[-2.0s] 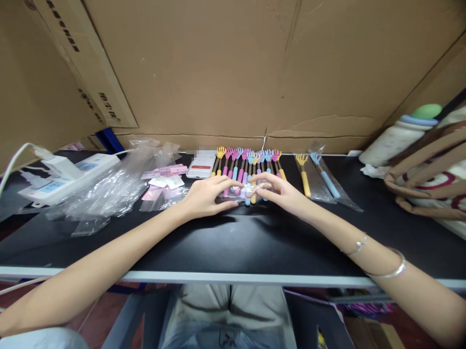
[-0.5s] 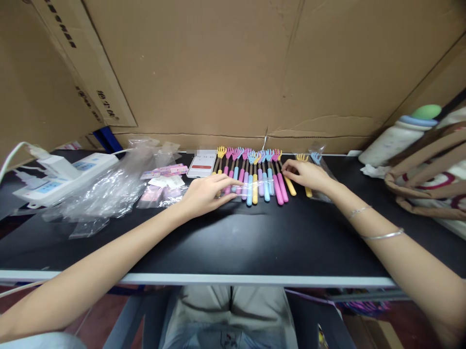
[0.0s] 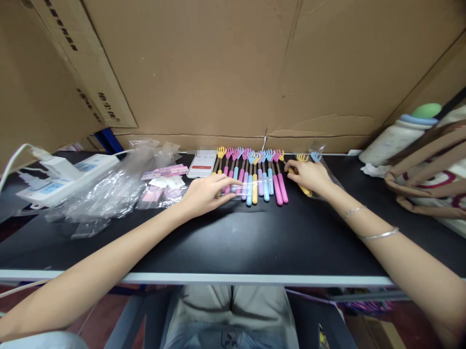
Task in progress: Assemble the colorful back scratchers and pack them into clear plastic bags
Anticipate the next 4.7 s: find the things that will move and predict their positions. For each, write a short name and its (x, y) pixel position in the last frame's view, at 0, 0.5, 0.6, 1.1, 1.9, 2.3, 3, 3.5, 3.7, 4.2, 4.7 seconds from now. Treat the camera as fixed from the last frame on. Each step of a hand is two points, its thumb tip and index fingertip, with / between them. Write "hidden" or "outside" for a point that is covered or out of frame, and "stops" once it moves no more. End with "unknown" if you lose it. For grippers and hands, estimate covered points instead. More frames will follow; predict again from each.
yellow back scratcher: (293, 174) (298, 161) (298, 161) (298, 144) (292, 170) (285, 184) (283, 189) (279, 186) (279, 186) (267, 186) (258, 185)
right hand: (290, 173)/(287, 170) (299, 164)/(294, 162) (300, 164)/(296, 161) (299, 152)/(296, 143) (300, 179)/(304, 175) (295, 193)/(301, 188) (293, 198)/(302, 191) (289, 193)/(296, 188) (289, 192)/(295, 189) (278, 192)/(283, 190) (274, 188)/(277, 187)

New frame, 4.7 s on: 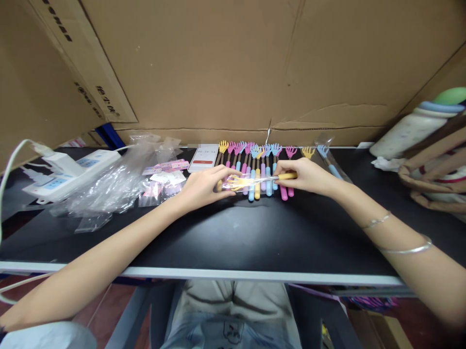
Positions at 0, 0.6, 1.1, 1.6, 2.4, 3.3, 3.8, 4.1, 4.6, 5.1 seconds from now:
yellow back scratcher: (261, 179) (253, 181) (252, 180) (255, 173) (249, 182) (240, 183) (232, 189) (231, 185) (222, 190) (220, 191)
clear plastic bag: (232, 182) (233, 183) (233, 182) (233, 178) (233, 182) (233, 182) (232, 187) (231, 184) (227, 190) (228, 192)
left hand: (234, 193)/(239, 175) (235, 193)/(239, 176) (235, 189)/(238, 172) (231, 185)/(236, 172) (229, 189)/(236, 176) (230, 190)/(236, 178) (232, 193)/(239, 179) (233, 188)/(238, 177) (236, 193)/(243, 182) (239, 197)/(246, 188)
right hand: (277, 183)/(281, 182) (270, 181)/(269, 181) (265, 179)/(269, 178) (275, 172)/(283, 169) (267, 183)/(268, 180) (266, 185)/(271, 184) (258, 195)/(264, 193) (270, 189)/(260, 193) (266, 197)/(263, 198) (259, 202)/(259, 195)

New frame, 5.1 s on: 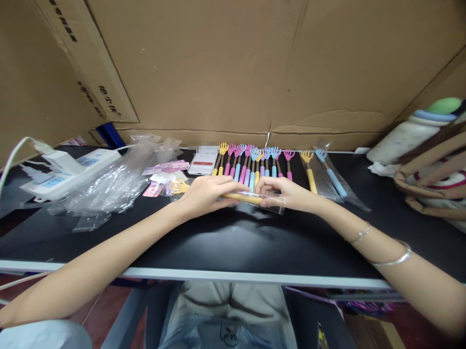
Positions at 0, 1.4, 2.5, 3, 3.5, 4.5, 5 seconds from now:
yellow back scratcher: (220, 193) (220, 188) (251, 174) (249, 177) stops
clear plastic bag: (227, 194) (226, 186) (251, 180) (248, 182) (247, 183) (247, 179) (247, 177)
left hand: (238, 199)/(245, 190) (235, 190)/(236, 178) (253, 181)/(250, 177) (246, 200)/(239, 190) (251, 207)/(243, 195) (242, 195)/(235, 196) (242, 193)/(235, 196)
right hand: (258, 205)/(257, 197) (260, 192)/(250, 185) (253, 201)/(250, 200) (249, 204)/(251, 201) (249, 204)/(255, 199) (254, 201)/(255, 202) (252, 195)/(255, 197)

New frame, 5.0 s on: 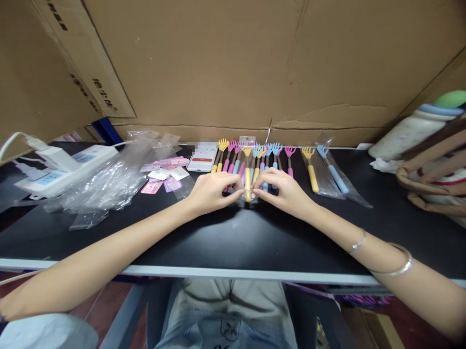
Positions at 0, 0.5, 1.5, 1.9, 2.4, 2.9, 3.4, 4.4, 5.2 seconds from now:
left hand: (243, 190)/(235, 192) (244, 190)/(236, 191) (238, 189)/(239, 190) (230, 189)/(237, 189) (240, 197)/(236, 191) (243, 195)/(236, 191) (244, 194)/(237, 190) (246, 186)/(243, 187) (250, 191)/(253, 185)
right hand: (253, 191)/(256, 193) (252, 190)/(256, 192) (256, 190)/(252, 193) (258, 194)/(254, 196) (256, 199)/(256, 196) (257, 203)/(255, 196) (253, 205)/(255, 195) (250, 193)/(247, 203) (249, 194)/(246, 201)

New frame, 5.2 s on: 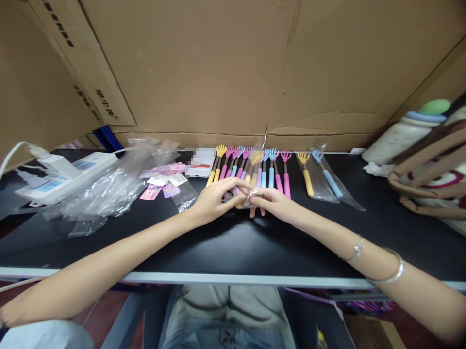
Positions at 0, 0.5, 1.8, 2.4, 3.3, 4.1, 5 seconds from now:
yellow back scratcher: (248, 176) (246, 170) (248, 165) (255, 169) (360, 162) (349, 178) (349, 178)
clear plastic bag: (248, 175) (248, 171) (249, 167) (256, 175) (365, 167) (355, 182) (355, 182)
left hand: (246, 196)/(249, 191) (241, 188)/(239, 196) (244, 193)/(239, 195) (245, 201)/(242, 201) (233, 199)/(241, 199) (235, 199)/(242, 201) (238, 200)/(239, 198)
right hand: (244, 199)/(242, 206) (250, 195)/(243, 201) (248, 202)/(244, 184) (254, 189)/(254, 175) (373, 170)/(365, 156) (356, 174)/(362, 171) (257, 187)/(258, 186)

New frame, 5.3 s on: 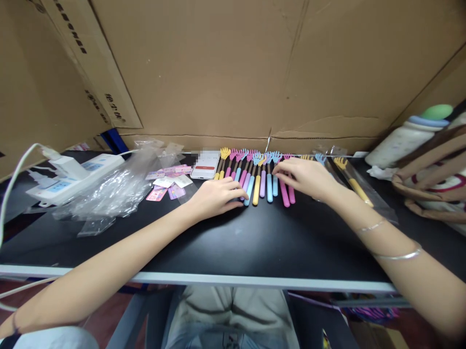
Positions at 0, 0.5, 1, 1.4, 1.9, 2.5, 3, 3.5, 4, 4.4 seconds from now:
clear plastic bag: hidden hidden hidden (179, 184) (174, 181) (175, 179) (197, 161) (219, 162) (215, 176) (216, 175)
left hand: (243, 203)/(245, 199) (242, 202)/(249, 198) (241, 201)/(249, 198) (193, 161)/(198, 163) (169, 162)/(160, 150) (170, 155)/(163, 149) (165, 127)/(161, 126) (186, 144)/(183, 136) (194, 168)/(183, 160) (197, 158)/(192, 153)
right hand: (277, 174)/(275, 175) (287, 176)/(288, 178) (285, 179)/(286, 180) (286, 179)/(286, 180) (285, 179)/(285, 177) (285, 180)/(285, 179) (285, 180)/(285, 179) stops

